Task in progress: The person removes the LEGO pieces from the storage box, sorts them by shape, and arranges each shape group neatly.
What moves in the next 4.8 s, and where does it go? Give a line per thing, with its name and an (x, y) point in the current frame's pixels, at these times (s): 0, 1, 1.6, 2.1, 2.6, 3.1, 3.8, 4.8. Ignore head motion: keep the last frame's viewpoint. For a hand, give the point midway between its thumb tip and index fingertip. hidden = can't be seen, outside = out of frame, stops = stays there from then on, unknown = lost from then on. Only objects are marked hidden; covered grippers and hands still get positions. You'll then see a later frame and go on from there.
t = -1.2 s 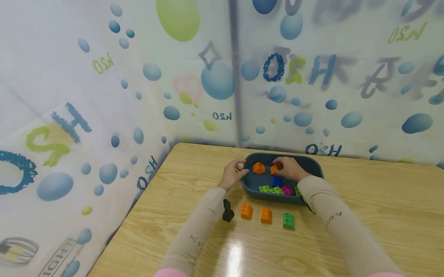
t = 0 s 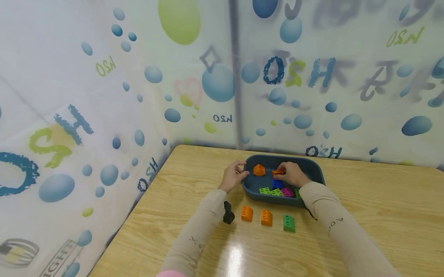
orange sloped LEGO brick: (278, 173) (279, 173) (282, 177) (283, 177) (285, 177) (286, 175) (292, 184) (312, 221)
right hand: (272, 175) (274, 176) (277, 176) (278, 178) (280, 177) (282, 174) (288, 183) (308, 219)

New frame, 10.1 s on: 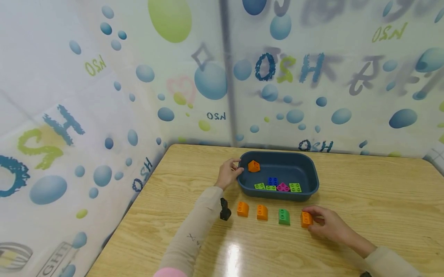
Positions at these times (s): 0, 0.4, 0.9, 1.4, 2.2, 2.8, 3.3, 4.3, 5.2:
right hand: (301, 220) (301, 221) (301, 217) (302, 192) (262, 157) (251, 159) (250, 160) (248, 167) (248, 169)

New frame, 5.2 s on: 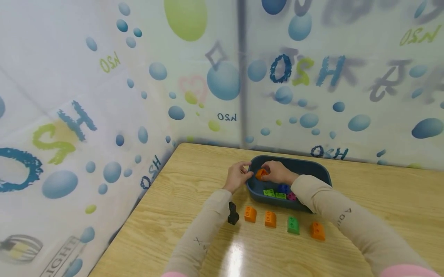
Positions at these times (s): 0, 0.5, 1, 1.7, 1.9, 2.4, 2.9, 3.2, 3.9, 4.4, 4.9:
orange sloped LEGO brick: (262, 174) (263, 174) (262, 176) (260, 177) (261, 179) (264, 181) (270, 180) (276, 180) (306, 181) (334, 193) (348, 212)
right hand: (258, 172) (258, 174) (258, 177) (256, 181) (257, 181) (259, 181) (265, 179) (271, 178) (299, 178) (327, 191) (343, 210)

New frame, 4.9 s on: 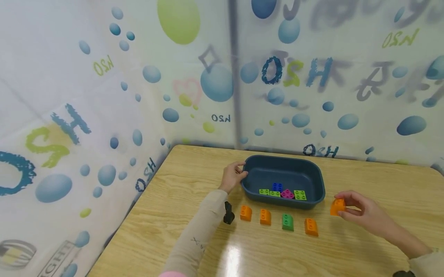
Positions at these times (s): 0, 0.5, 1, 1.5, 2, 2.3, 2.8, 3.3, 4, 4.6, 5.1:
orange sloped LEGO brick: (338, 207) (337, 220) (339, 225) (338, 226) (339, 227) (342, 228) (341, 228) (341, 228) (341, 229) (338, 229) (337, 229)
right hand: (333, 206) (333, 219) (334, 226) (332, 224) (334, 228) (335, 229) (338, 229) (337, 230) (337, 229) (335, 231) (334, 233)

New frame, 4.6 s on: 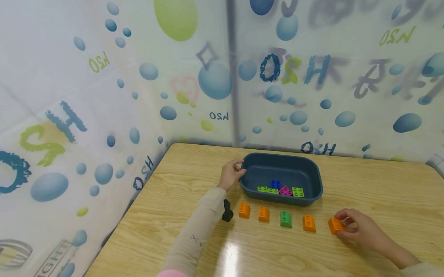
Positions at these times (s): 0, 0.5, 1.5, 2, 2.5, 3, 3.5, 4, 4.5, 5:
lime green square LEGO brick: (298, 192) (298, 192) (298, 192) (298, 192) (298, 192) (298, 192) (297, 190) (293, 188) (291, 188) (286, 185)
right hand: (332, 227) (332, 229) (332, 227) (330, 205) (299, 186) (288, 189) (288, 192) (285, 189) (288, 189) (282, 186)

